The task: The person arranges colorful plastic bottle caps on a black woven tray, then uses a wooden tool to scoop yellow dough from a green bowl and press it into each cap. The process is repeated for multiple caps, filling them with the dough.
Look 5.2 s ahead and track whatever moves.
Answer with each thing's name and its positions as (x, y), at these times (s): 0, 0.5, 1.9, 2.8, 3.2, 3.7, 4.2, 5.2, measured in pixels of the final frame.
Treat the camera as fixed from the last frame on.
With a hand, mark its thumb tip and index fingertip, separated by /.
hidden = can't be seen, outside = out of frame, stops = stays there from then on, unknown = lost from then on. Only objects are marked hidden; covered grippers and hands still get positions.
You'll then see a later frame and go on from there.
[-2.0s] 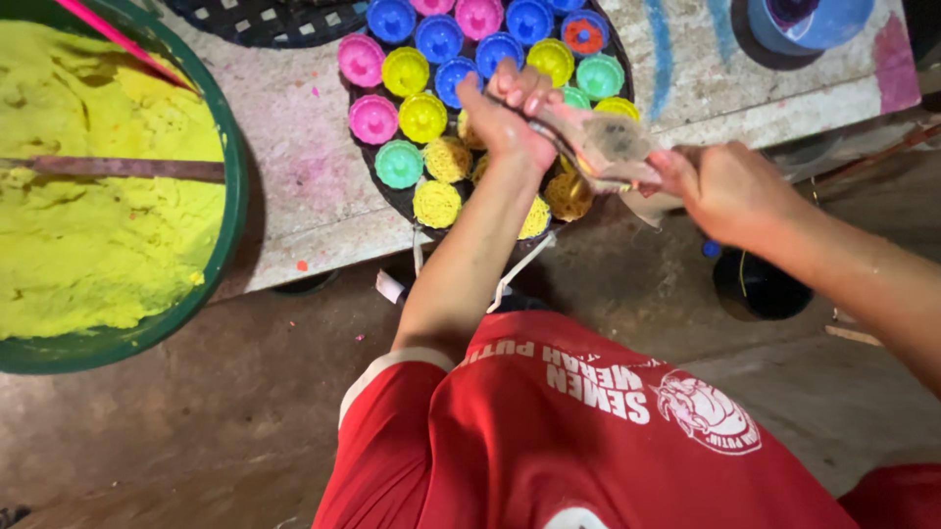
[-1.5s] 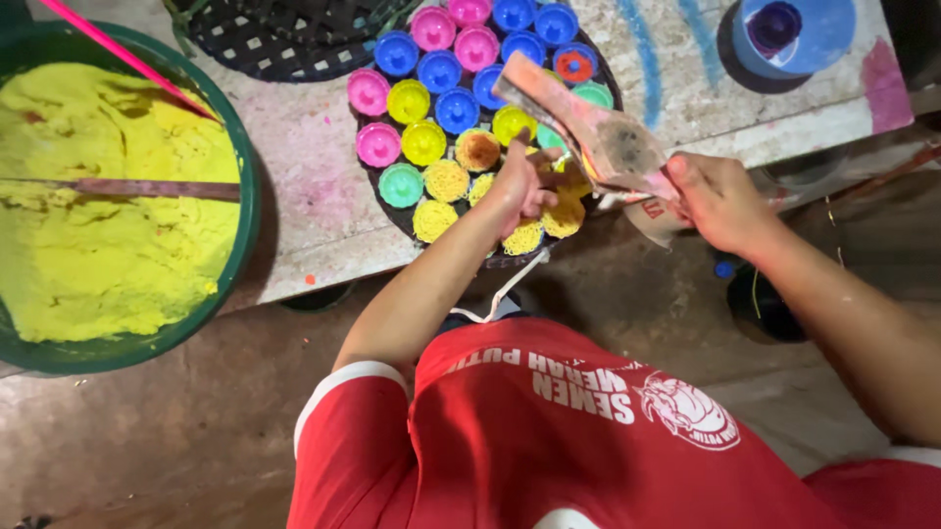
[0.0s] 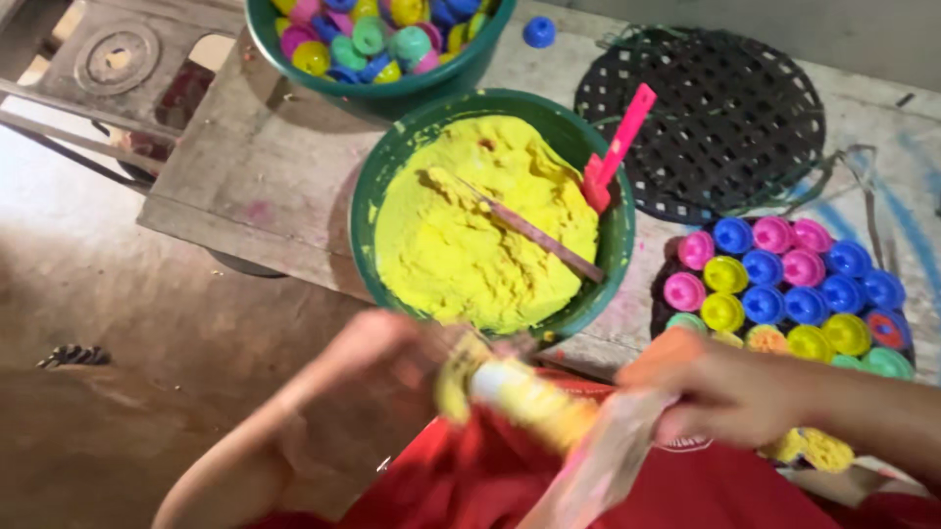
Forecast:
wooden dough press: (551, 411) (362, 185) (424, 191) (465, 191) (420, 165) (418, 153) (392, 112) (566, 188)
flat wooden stick: (522, 228) (475, 211) (568, 202) (691, 250) (658, 220) (651, 240) (505, 235) (464, 174)
left hand: (443, 407)/(442, 388) (383, 233)/(375, 217) (447, 228)/(446, 178) (479, 224)/(470, 150) (456, 185)/(452, 122) (455, 165)/(454, 128) (434, 133)/(388, 70) (523, 274)/(543, 259)
right hand: (661, 441)/(657, 412) (471, 202)/(472, 155) (472, 222)/(462, 199) (579, 254)/(570, 234) (616, 247)/(615, 213) (560, 233)/(544, 203) (491, 238)/(481, 210) (667, 179)/(628, 101)

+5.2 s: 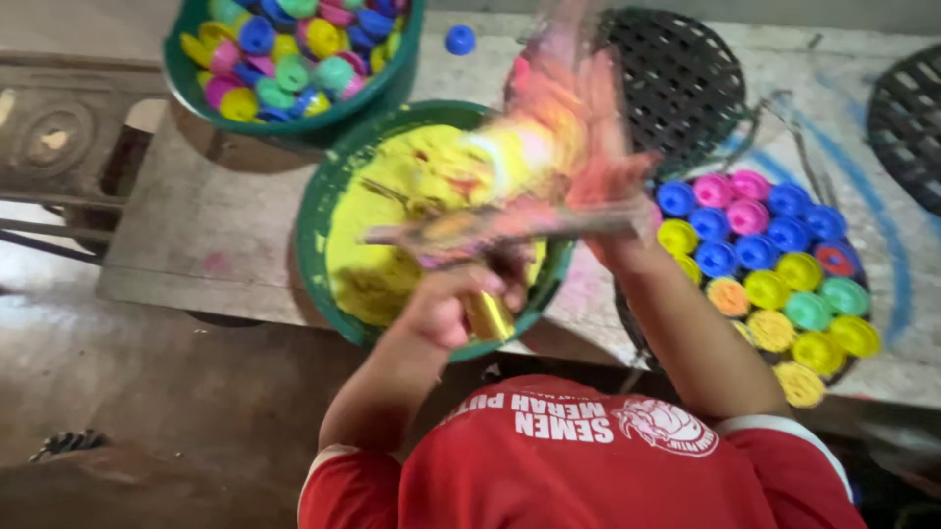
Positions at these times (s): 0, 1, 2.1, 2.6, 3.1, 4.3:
wooden dough press: (515, 191) outside (849, 370) (901, 322) (857, 263) (856, 244)
left hand: (493, 284)/(511, 264) (861, 438)/outside (843, 410)/(857, 396) (857, 200)/(910, 197) (770, 157)/(790, 158) (772, 141)/(790, 150)
right hand: (607, 166)/(558, 91) outside outside/(915, 328) outside/(878, 384) (916, 297)/(854, 334) (897, 274)/(862, 314)

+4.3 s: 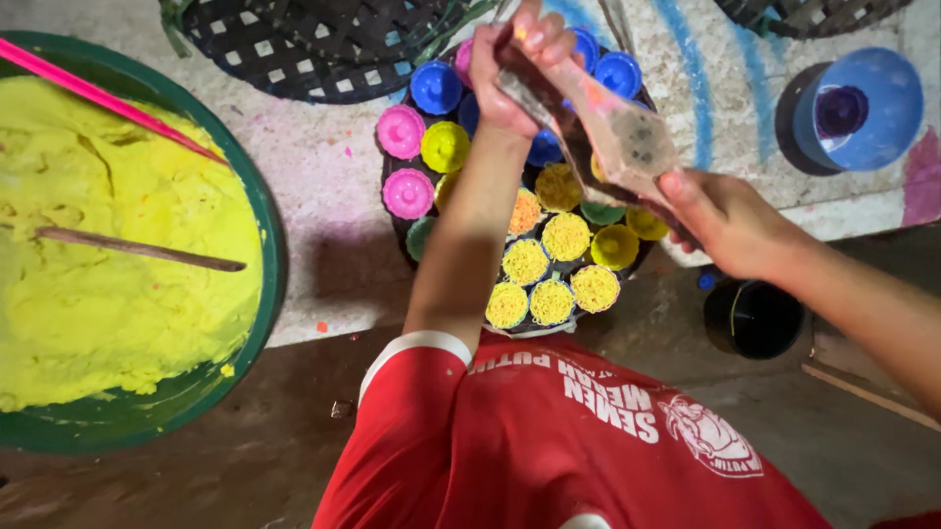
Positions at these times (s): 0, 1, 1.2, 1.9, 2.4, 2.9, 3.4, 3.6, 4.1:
wooden dough press: (617, 147) (664, 121) (699, 120) (640, 127) (645, 125) (644, 117) (651, 110) (654, 108) (711, 77)
left hand: (495, 23)/(517, 33) (528, 181)/(539, 124) (556, 200)/(552, 142) (531, 17)/(548, 42) (546, 12)/(559, 36) (546, 2)/(553, 30) outside/(581, 6) (557, 73)/(568, 69) (594, 158)/(606, 88)
right hand: (660, 182)/(645, 219) (709, 165)/(671, 190) (752, 161)/(680, 178) (678, 144)/(678, 198) (679, 141)/(672, 189) (680, 137)/(666, 171) (696, 132)/(689, 173) (699, 135)/(692, 182) (763, 128)/(716, 159)

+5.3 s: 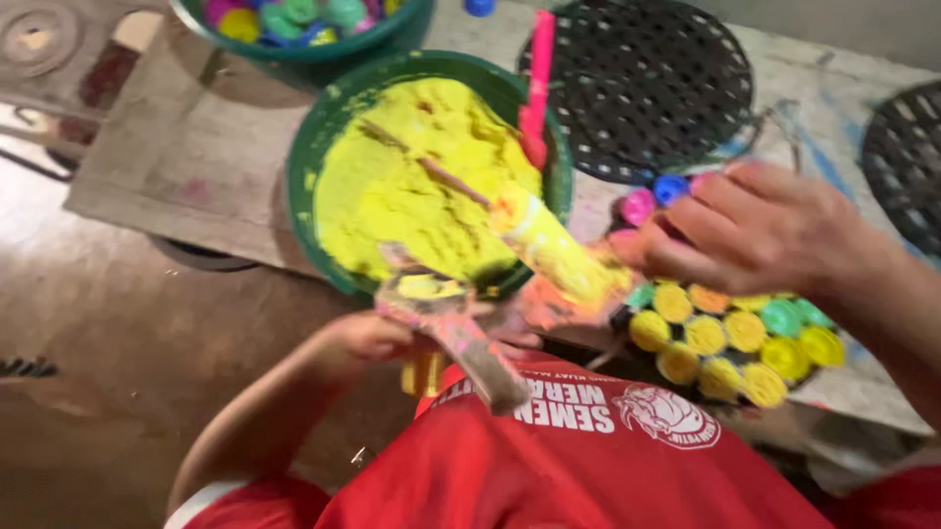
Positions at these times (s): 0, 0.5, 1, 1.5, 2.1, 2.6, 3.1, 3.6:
wooden dough press: (493, 294) (273, 184) (292, 185) (295, 189) (293, 181) (260, 170) (374, 167) (346, 134)
flat wooden stick: (438, 172) (459, 166) (518, 121) (456, 179) (477, 153) (458, 181) (579, 162) (594, 169)
left hand: (448, 328)/(475, 305) (318, 204)/(315, 199) (332, 200)/(308, 187) (340, 204)/(316, 187) (338, 203)/(317, 185) (304, 183)/(294, 174) (406, 193)/(385, 136) (379, 168)/(375, 145)
right hand: (644, 245)/(677, 235) (449, 171)/(459, 162) (490, 116)/(483, 100) (452, 179)/(429, 153) (464, 152)/(449, 135) (429, 185)/(410, 166) (502, 162)/(482, 146) (529, 162)/(498, 136)

